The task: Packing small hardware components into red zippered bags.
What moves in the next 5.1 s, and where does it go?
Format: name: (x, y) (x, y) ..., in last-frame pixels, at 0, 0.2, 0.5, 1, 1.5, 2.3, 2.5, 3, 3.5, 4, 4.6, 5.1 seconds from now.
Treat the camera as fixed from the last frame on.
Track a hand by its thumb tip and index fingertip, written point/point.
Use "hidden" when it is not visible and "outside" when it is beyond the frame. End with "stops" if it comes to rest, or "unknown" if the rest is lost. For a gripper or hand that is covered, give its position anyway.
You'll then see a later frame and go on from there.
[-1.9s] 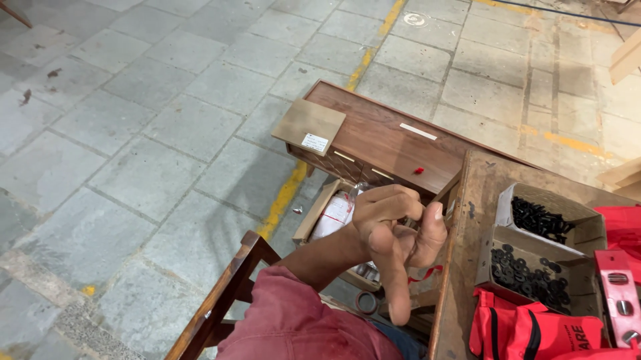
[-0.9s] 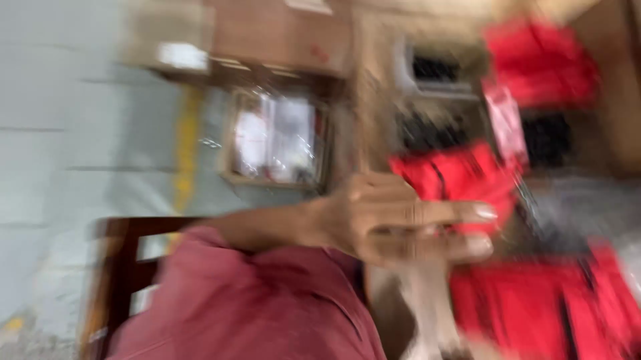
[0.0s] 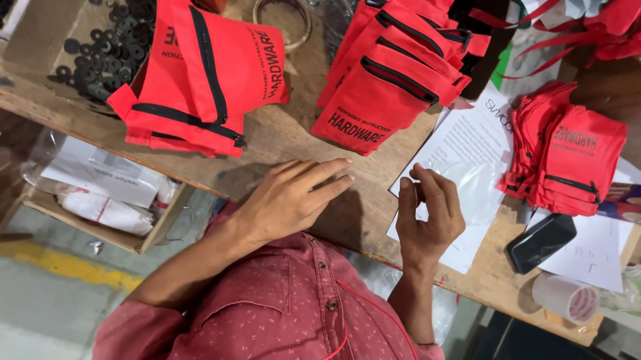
clear plastic packet with printed leaflet: (466, 190) (466, 190) (466, 190) (466, 190) (466, 190) (466, 190) (466, 190) (466, 190) (466, 190) (466, 190) (511, 212) (400, 197)
small clear packet with white contents: hidden hidden hidden hidden hidden hidden hidden hidden (483, 285) (419, 220) (386, 181) hidden
left hand: (328, 195)/(347, 181) (326, 193)/(350, 177) (337, 187)/(366, 173) (380, 209)/(410, 202) (369, 201)/(395, 195) (334, 175)/(350, 170) (343, 180)/(354, 177) (349, 177)/(361, 172) (363, 181)/(375, 177) (411, 214)/(424, 189) (374, 168)/(386, 159) (391, 185)/(399, 173)
right hand: (406, 179)/(417, 167) (401, 176)/(411, 165) (429, 191)/(435, 182) (521, 282)/(530, 270) (449, 289)/(449, 281) (406, 271)/(412, 262) (432, 278)/(434, 270) (450, 272)/(455, 272) (494, 305)/(509, 293) (480, 225)/(499, 211) (524, 237)/(530, 232) (443, 184)/(444, 181)

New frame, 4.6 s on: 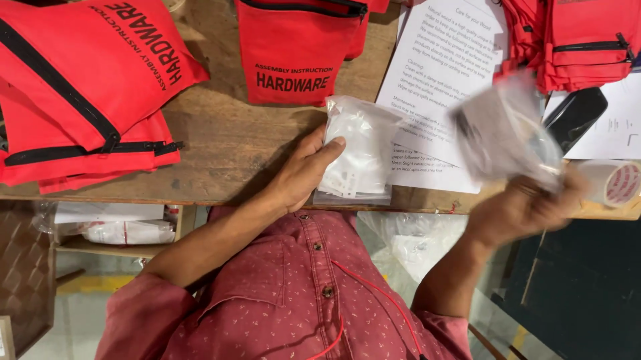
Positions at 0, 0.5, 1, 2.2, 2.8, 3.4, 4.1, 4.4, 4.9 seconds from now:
red zippered hardware pouch: (296, 52) (296, 52) (296, 52) (296, 52) (296, 52) (300, 72) (303, 140) stops
clear plastic packet with printed leaflet: (506, 135) (381, 158) (394, 165) (382, 184) (397, 178) (422, 183) (393, 170) (377, 166) (373, 169)
left hand: (342, 142)/(354, 124) (366, 155)/(373, 137) (369, 165)/(380, 148) (360, 205)/(371, 137) (328, 106)/(339, 65) (264, 87)/(272, 77) (335, 146)/(355, 144) (340, 148)/(353, 148) (345, 165)/(355, 158)
right hand: (527, 163)/(533, 158) (424, 134)/(424, 129) (412, 171)/(418, 152) (393, 202)/(416, 192) (384, 191)/(393, 181) (423, 192)/(431, 181) (398, 164)/(402, 143) (374, 170)/(369, 151) (363, 165)/(368, 139)

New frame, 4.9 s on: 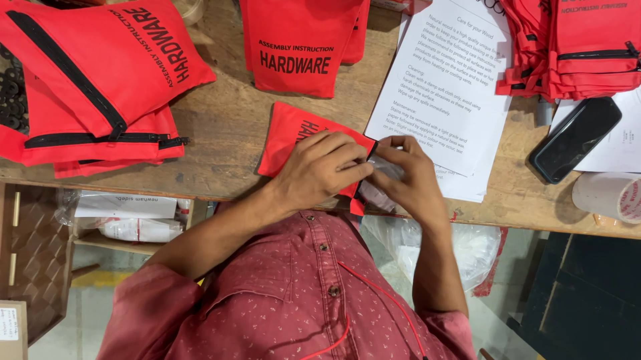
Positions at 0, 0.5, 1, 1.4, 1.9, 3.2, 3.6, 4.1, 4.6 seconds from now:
red zippered hardware pouch: (312, 148) (325, 153) (325, 146) (325, 145) (333, 140) (335, 155) (361, 168) (329, 169) (337, 177)
left hand: (356, 176)/(366, 169) (375, 185)/(379, 177) (373, 168)/(381, 131) (371, 174)/(386, 130) (379, 172)/(394, 130) (372, 203)/(387, 163) (365, 256)/(380, 258) (344, 262)/(352, 261) (311, 233)/(306, 245)
right hand: (372, 177)/(378, 152) (382, 181)/(380, 175) (384, 174)/(385, 160) (402, 165)/(396, 156) (361, 207)/(368, 200) (374, 225)/(351, 216) (399, 213)/(396, 209) (391, 198)/(395, 192) (406, 176)/(397, 169)

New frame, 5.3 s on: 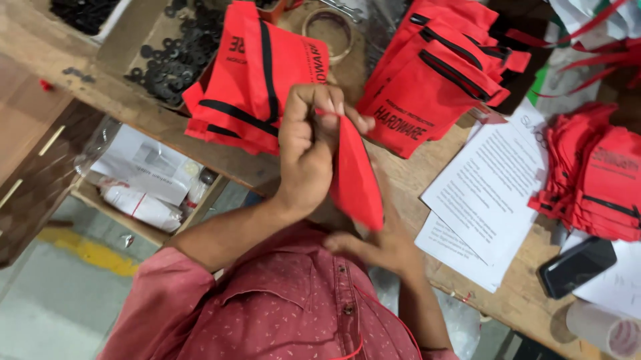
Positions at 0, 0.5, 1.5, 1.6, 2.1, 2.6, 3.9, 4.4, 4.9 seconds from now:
red zippered hardware pouch: (356, 172) (320, 109) (289, 131) stops
left hand: (339, 116)/(335, 118) (300, 125)/(248, 99) (450, 206)/(462, 203) (449, 208)/(460, 205) (453, 204)/(461, 201) (447, 205)/(455, 202) (442, 202)/(450, 199) stops
right hand: (343, 223)/(356, 180) (325, 163)/(347, 123) (591, 316)/(596, 312) (600, 340)/(604, 335) (497, 304)/(496, 298) (491, 290)/(491, 284) (506, 291)/(511, 298) (484, 295)/(501, 305) (481, 289)/(504, 301)

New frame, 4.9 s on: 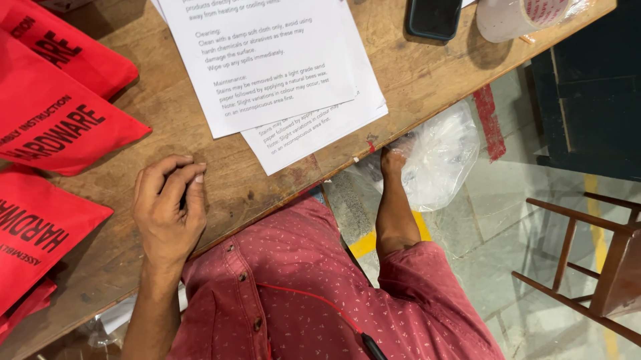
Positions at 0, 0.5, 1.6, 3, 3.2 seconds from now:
clear plastic packet with printed leaflet: hidden hidden (339, 90) (256, 174) (271, 145)
left hand: (197, 175)/(198, 167) (196, 173)/(197, 163) (233, 178)/(235, 125) (248, 176)/(239, 127) (242, 167)/(221, 114)
right hand: (381, 138)/(403, 131) (381, 146)/(389, 141) (383, 124)/(372, 126) (254, 157)/(256, 139) (309, 145)/(300, 98)

